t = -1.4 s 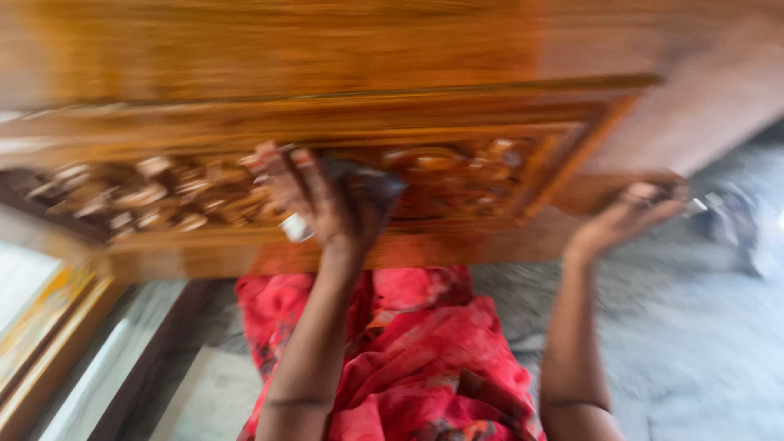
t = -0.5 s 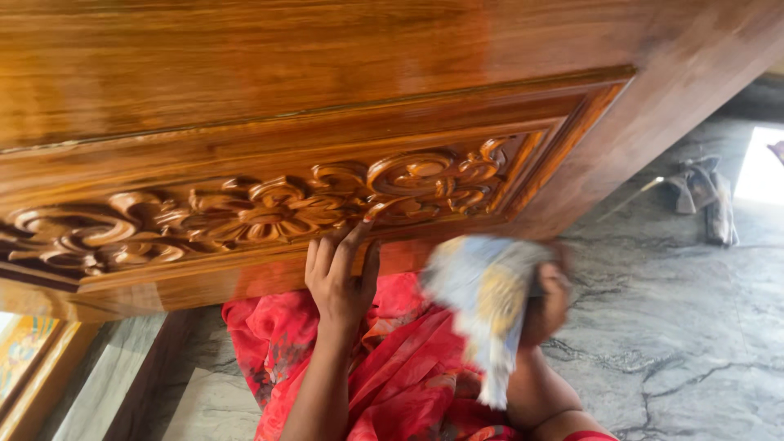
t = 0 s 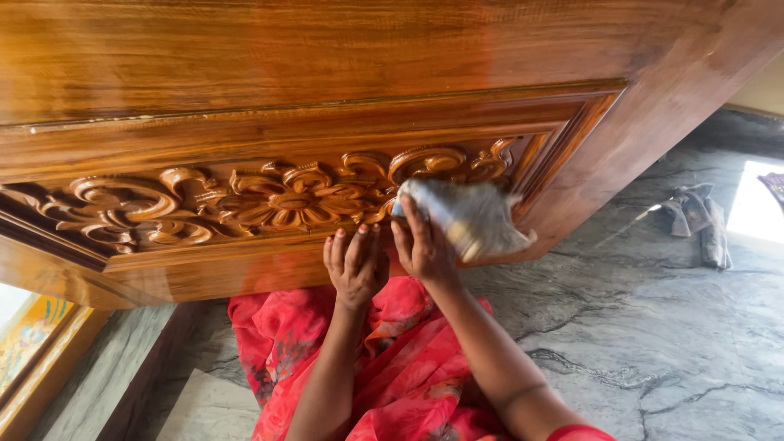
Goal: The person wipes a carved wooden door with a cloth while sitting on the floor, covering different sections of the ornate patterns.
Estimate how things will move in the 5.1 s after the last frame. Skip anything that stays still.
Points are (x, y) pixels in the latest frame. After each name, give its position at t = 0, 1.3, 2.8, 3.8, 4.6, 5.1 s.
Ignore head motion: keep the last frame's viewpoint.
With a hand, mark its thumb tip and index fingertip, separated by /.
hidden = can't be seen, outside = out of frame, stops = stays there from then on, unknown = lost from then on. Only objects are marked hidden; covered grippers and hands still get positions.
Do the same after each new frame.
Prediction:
blue and white patterned cloth: (463, 218) (541, 167) (448, 173) (470, 124) (514, 50) (193, 121)
left hand: (379, 247)/(379, 226) (378, 229)/(379, 223) (374, 237)/(375, 224) (372, 240)/(374, 222) (376, 244)/(376, 224) (406, 242)/(397, 223)
right hand: (396, 223)/(409, 198) (476, 189)/(528, 162) (394, 200)/(422, 162) (433, 134)/(455, 109) (478, 103)/(453, 85) (238, 128)/(186, 118)

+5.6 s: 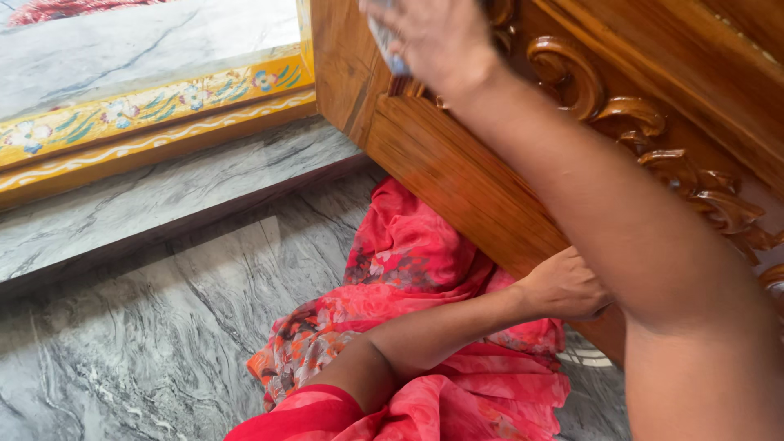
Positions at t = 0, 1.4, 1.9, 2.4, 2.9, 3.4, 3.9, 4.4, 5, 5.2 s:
blue and white patterned cloth: hidden (697, 382) (723, 399) (746, 415) (666, 435) (651, 424) (684, 404) (708, 328) (666, 318) (693, 329)
left hand: (609, 297)/(627, 282) (579, 311)/(619, 308) (586, 297)/(618, 293) (585, 289)/(606, 290) (589, 289)/(589, 295) (574, 309)/(577, 317) (566, 304)/(579, 307) (566, 289)/(592, 284) (569, 287)/(581, 285) (574, 285)/(591, 282)

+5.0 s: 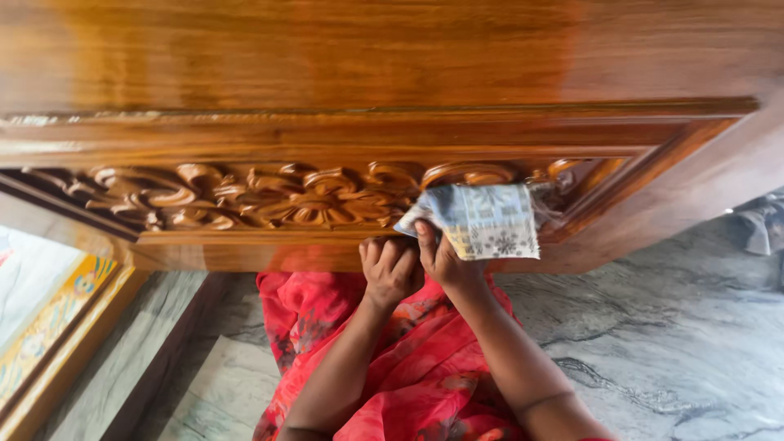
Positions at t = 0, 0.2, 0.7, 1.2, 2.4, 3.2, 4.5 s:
blue and white patterned cloth: (480, 220) (503, 212) (472, 198) (459, 172) (470, 186) (562, 166) (519, 220)
left hand: (415, 250)/(418, 243) (414, 247)/(418, 237) (422, 246)/(422, 232) stops
right hand: (423, 225)/(440, 204) (440, 221)/(472, 196) (412, 221)/(432, 188) (393, 197)/(411, 164) (431, 209)/(470, 172) (508, 182)/(559, 153) (495, 219)/(536, 195)

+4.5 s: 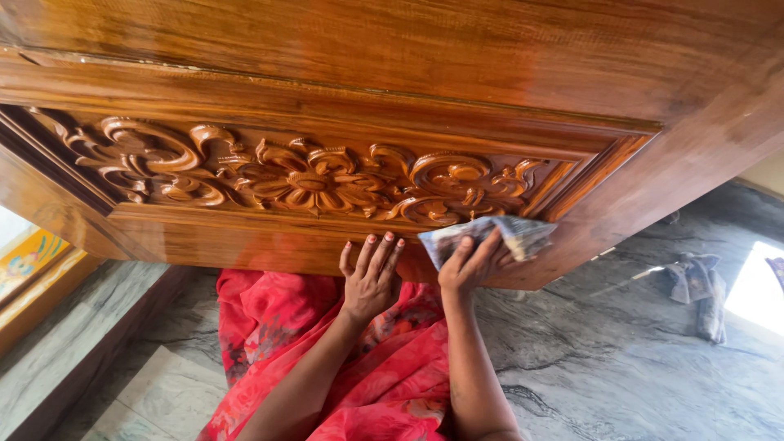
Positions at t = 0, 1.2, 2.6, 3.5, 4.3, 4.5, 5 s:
blue and white patterned cloth: (488, 238) (425, 209) (450, 219) (466, 221) (447, 192) (465, 189) (507, 200)
right hand: (467, 235)/(503, 217) (391, 223)/(411, 195) (425, 223)/(464, 195) (432, 223)/(476, 200) (417, 199)/(449, 166) (434, 196)/(467, 166) (480, 202)/(522, 178)

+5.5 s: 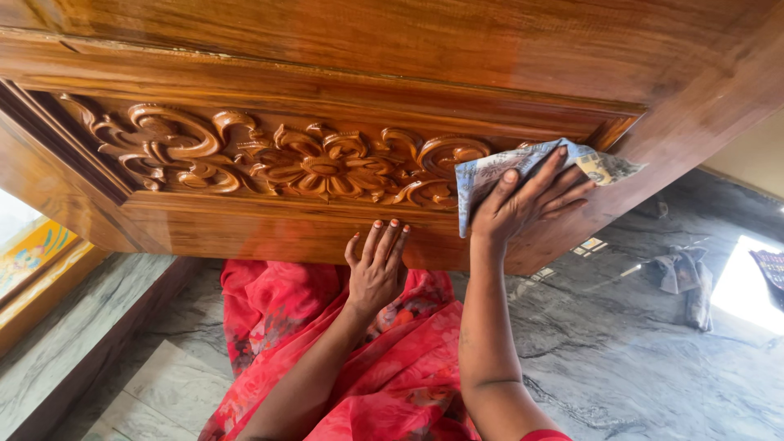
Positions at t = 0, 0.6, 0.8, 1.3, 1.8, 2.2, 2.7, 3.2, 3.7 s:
blue and white patterned cloth: (539, 172) (472, 204) (439, 213) (436, 216) (455, 227) (471, 221) (475, 216) (462, 233) (593, 145)
right hand: (507, 176)/(555, 155) (437, 211)/(482, 190) (416, 221)/(448, 197) (420, 220)/(434, 199) (442, 227)/(470, 211) (455, 219)/(488, 208) (449, 218)/(491, 202) (437, 238)/(467, 225) (564, 159)/(621, 132)

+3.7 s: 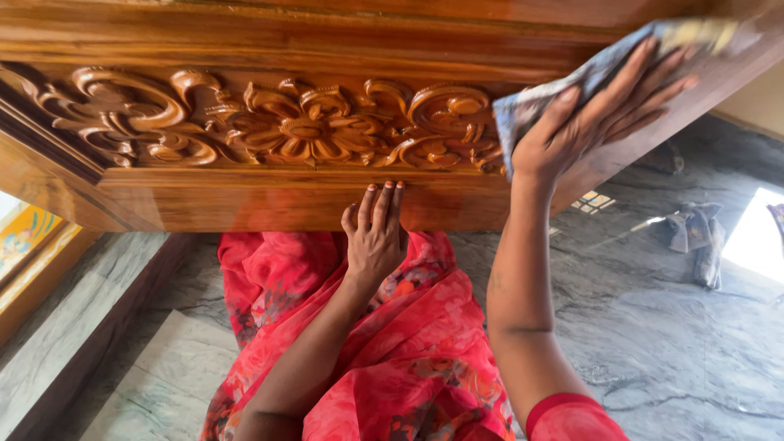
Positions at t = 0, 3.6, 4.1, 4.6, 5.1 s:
blue and white patterned cloth: (606, 80) (581, 194) (424, 196) (347, 167) (49, 172)
left hand: (398, 222)/(395, 186) (306, 114)/(285, 68) (324, 172)/(302, 132) (325, 182)/(310, 183) (120, 193)/(85, 180)
right hand: (573, 98)/(639, 62) (613, 172)/(664, 159) (356, 195)/(390, 161) (366, 211)/(383, 178) (322, 230)/(318, 214)

